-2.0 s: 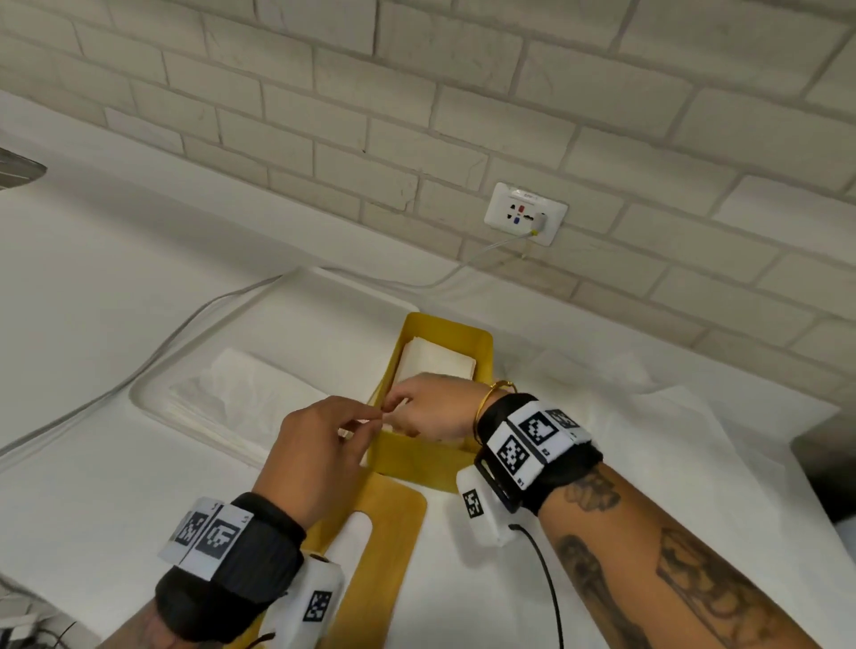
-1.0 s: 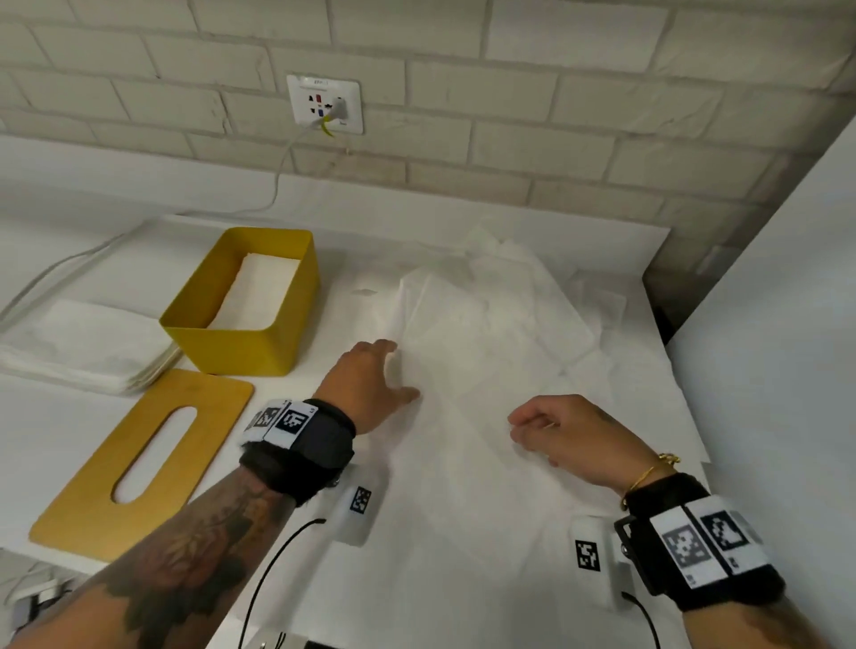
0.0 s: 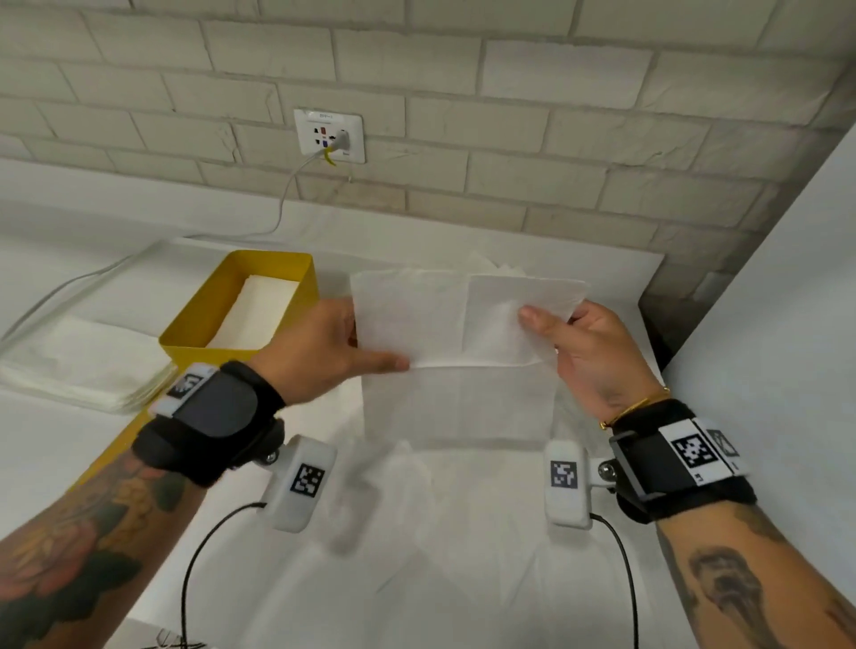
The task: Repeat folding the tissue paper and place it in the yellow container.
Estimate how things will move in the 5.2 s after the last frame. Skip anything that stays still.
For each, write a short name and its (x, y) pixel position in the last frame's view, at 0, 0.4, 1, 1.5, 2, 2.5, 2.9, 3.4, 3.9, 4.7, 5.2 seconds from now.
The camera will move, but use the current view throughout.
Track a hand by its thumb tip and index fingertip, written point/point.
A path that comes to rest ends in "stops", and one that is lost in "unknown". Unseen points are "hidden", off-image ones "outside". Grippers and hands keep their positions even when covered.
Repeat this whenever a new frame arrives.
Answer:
white folded tissue stack: (459, 359) (473, 460) (402, 465) (399, 427) (365, 474) (362, 461) (364, 436) (390, 440) (433, 450) (416, 417) (372, 405)
white tissue sheet: hidden hidden hidden hidden hidden (502, 492) (528, 459) (443, 470) hidden hidden hidden
left hand: (409, 359)/(405, 323) (408, 461)/(393, 467) (391, 451)/(359, 477) (301, 353)/(385, 381) (359, 430)/(382, 435) (354, 420)/(377, 419) (355, 398)/(376, 398) (430, 414)/(446, 387) (402, 370)/(448, 382) (395, 362)/(420, 367) (356, 356)/(375, 357)
right hand: (527, 317)/(518, 300) (523, 447)/(518, 444) (440, 524)/(427, 474) (423, 403)/(432, 395) (400, 522)/(407, 505) (532, 444)/(548, 428) (569, 382)/(578, 375) (437, 373)/(446, 360) (434, 365)/(441, 358) (411, 419)/(425, 395) (428, 496)/(433, 492)

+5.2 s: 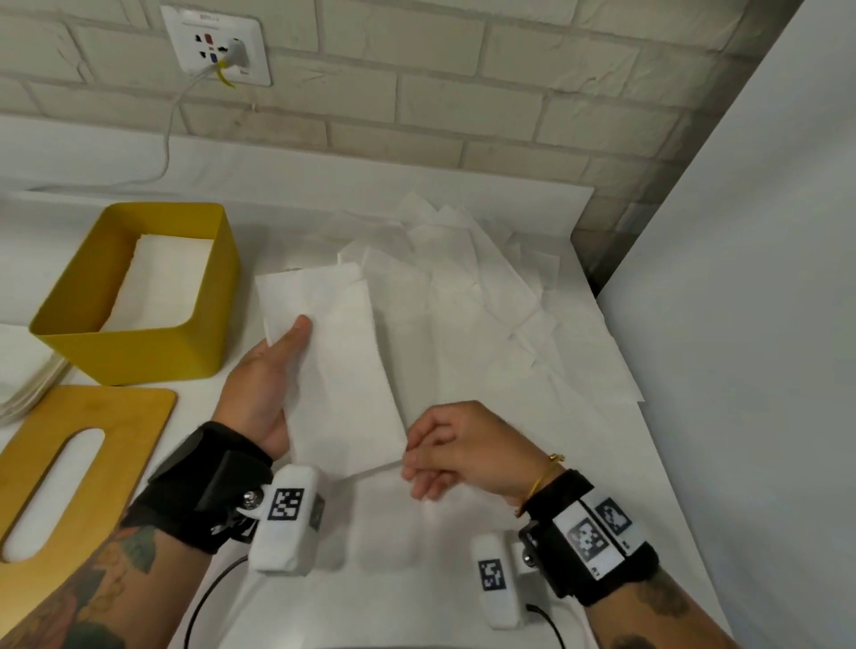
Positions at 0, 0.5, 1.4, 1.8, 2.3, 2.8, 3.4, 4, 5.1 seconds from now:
white folded tissue stack: (332, 371) (327, 398) (324, 392) (346, 360) (365, 398) (387, 381) (323, 382) (314, 382) (392, 414)
white tissue sheet: hidden (451, 373) (454, 349) (434, 317) (409, 386) hidden hidden hidden hidden
white tissue sheet: hidden hidden hidden hidden hidden hidden (464, 415) (490, 367) (386, 340)
left hand: (307, 319)/(326, 318) (301, 346)/(320, 344) (300, 341)/(321, 341) (328, 310)/(349, 311) (340, 311)/(396, 323) (343, 317)/(378, 322) (279, 320)/(309, 321) (269, 323)/(298, 323) (317, 310)/(385, 317)
right hand: (408, 454)/(411, 448) (491, 336)/(498, 351) (501, 303)/(504, 295) (468, 262)/(464, 247) (429, 290)/(429, 288) (390, 350)/(439, 302) (493, 339)/(502, 349) (515, 302)/(529, 305) (403, 321)/(425, 279)

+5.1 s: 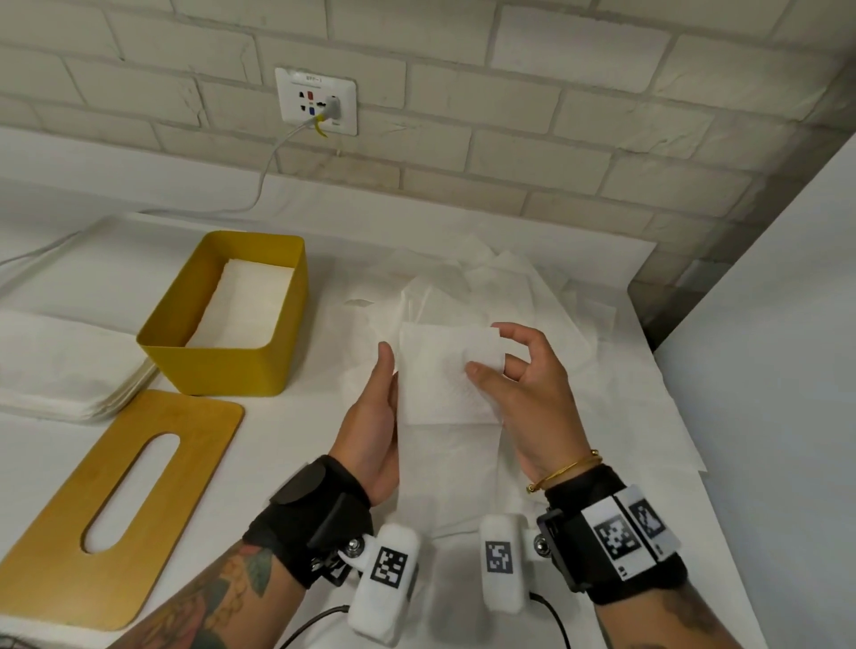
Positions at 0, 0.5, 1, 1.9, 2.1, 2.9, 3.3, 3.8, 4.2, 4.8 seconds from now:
white folded tissue stack: (448, 455) (435, 419) (405, 409) (442, 417) (437, 422) (430, 398) (448, 396) (408, 381) (418, 383) (423, 388)
left hand: (387, 347)/(447, 358) (408, 355)/(438, 362) (375, 349)/(394, 351) (393, 346)/(435, 360) (379, 346)/(437, 365) (403, 336)/(428, 340) (434, 378)/(439, 361) (401, 411)/(390, 368) (404, 406)/(393, 367) (400, 388)/(395, 352)
right hand: (467, 364)/(491, 325) (433, 433)/(473, 368) (564, 391)/(567, 372) (471, 384)/(472, 373) (468, 395)/(469, 383) (473, 473)/(490, 427) (467, 395)/(461, 376) (429, 410)/(423, 393) (427, 402)/(425, 377) (434, 381)/(438, 355)

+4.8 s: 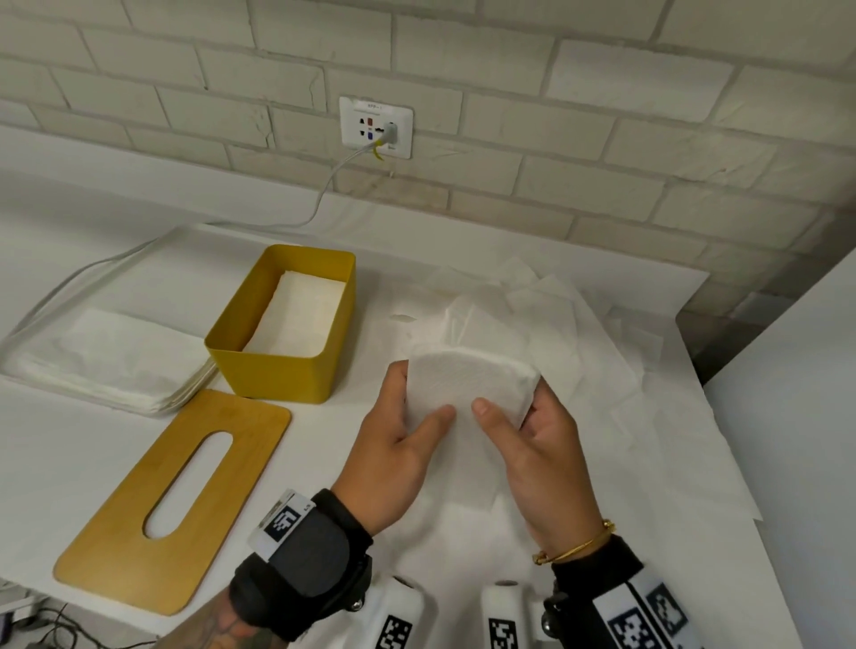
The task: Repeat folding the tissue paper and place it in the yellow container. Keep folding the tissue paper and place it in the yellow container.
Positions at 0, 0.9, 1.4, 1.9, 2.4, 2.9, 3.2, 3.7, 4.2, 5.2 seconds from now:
white folded tissue stack: (468, 408) (401, 325) (288, 288) (294, 311) (280, 290) (296, 313) stops
white folded tissue stack: hidden hidden hidden hidden hidden hidden hidden (500, 528) (535, 545) (538, 523)
left hand: (446, 406)/(443, 371) (354, 383)/(347, 346) (200, 338)/(210, 326) (204, 345)/(213, 335) (204, 348)/(213, 339) (241, 337)/(248, 321) (399, 446)/(405, 435) (459, 544)/(447, 467) (535, 563)/(535, 500) (538, 466)/(545, 440)
right hand: (480, 402)/(484, 376) (415, 328)/(413, 305) (312, 279)/(299, 270) (305, 307)/(326, 303) (256, 329)/(272, 334) (285, 292)/(289, 287) (509, 416)/(503, 407) (573, 548)/(568, 531) (571, 497)/(542, 509) (669, 587)/(682, 586)

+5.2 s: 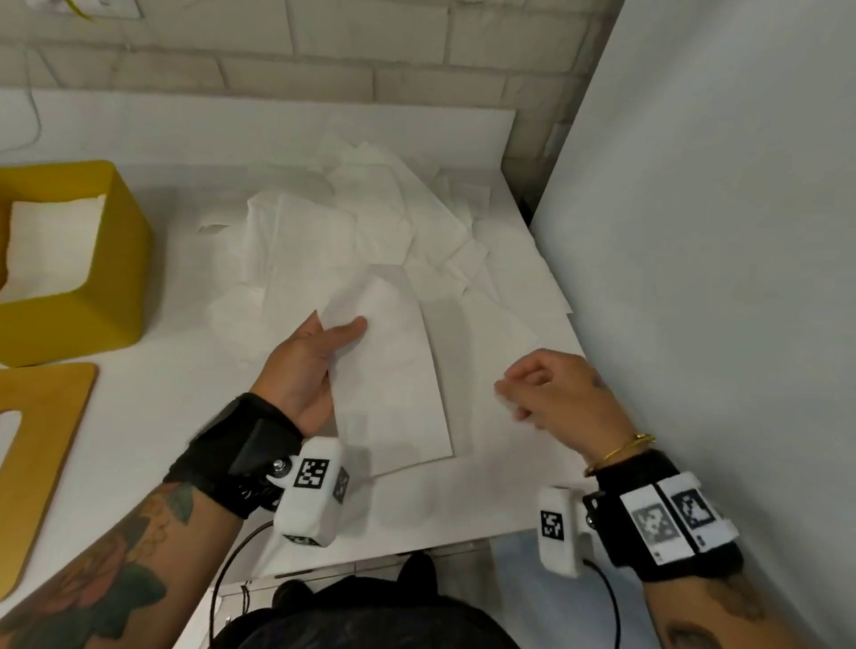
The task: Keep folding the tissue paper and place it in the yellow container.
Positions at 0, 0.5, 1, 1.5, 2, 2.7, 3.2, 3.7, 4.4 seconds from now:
white folded tissue stack: (385, 375) (383, 390) (368, 387) (377, 374) (374, 374) (326, 334) (308, 341) (287, 280) (307, 323)
white tissue sheet: (495, 375) (495, 375) (444, 303) hidden hidden hidden hidden hidden hidden
white tissue sheet: hidden hidden hidden hidden hidden (422, 305) (422, 305) (418, 188) (351, 279)
left hand: (364, 323)/(372, 299) (369, 357)/(375, 309) (332, 316)/(370, 318) (306, 301)/(366, 306) (317, 292)/(373, 307) (285, 278)/(317, 281) (265, 288)/(302, 294) (244, 224)/(278, 232) (292, 252)/(332, 263)
right hand: (496, 382)/(507, 378) (502, 386)/(511, 385) (471, 268)/(466, 217) (407, 362)/(385, 322) (403, 364)/(378, 325) (459, 322)/(452, 318) (447, 284)/(456, 281) (442, 157)/(455, 135) (377, 228)/(383, 218)

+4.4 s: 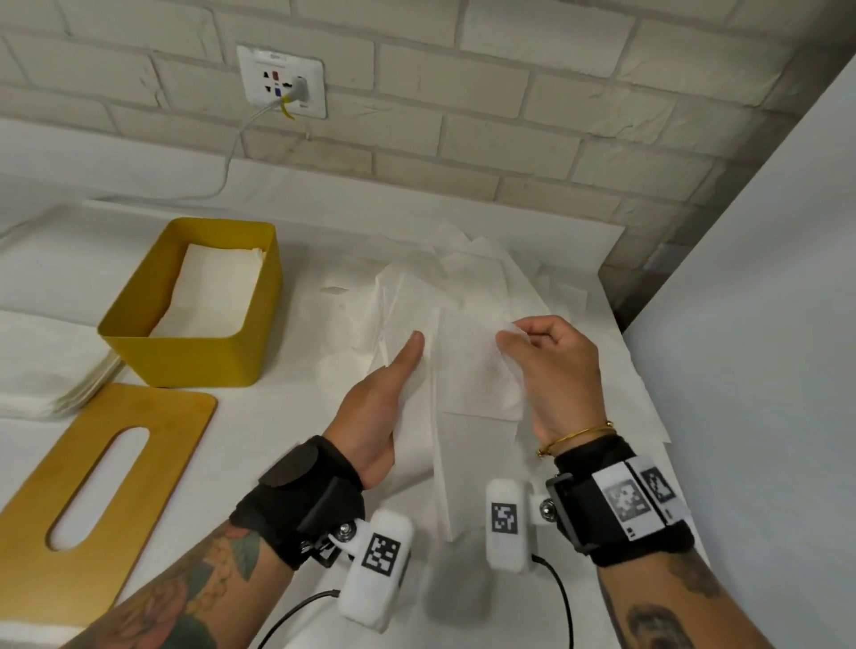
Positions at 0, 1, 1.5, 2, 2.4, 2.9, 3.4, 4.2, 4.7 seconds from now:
white folded tissue stack: (417, 408) (400, 410) (438, 409) (406, 379) (417, 396) (398, 385) (397, 432) (426, 383) (423, 374)
white tissue sheet: (476, 381) (459, 372) hidden hidden hidden hidden hidden hidden hidden
white tissue sheet: hidden hidden hidden hidden (521, 427) (546, 394) (456, 400) hidden hidden
left hand: (427, 344)/(452, 356) (407, 342)/(436, 341) (414, 335)/(448, 349) (368, 305)/(393, 314) (387, 327)/(408, 336) (368, 317)/(394, 326) (409, 314)/(448, 331) (393, 309)/(429, 322) (385, 299)/(414, 309)
right hand: (502, 332)/(511, 325) (481, 350)/(486, 326) (454, 346)/(458, 334) (463, 480)/(472, 465) (541, 414)/(562, 394) (581, 340)/(592, 335) (466, 360)/(472, 323) (427, 404)/(458, 370) (521, 427)/(525, 424)

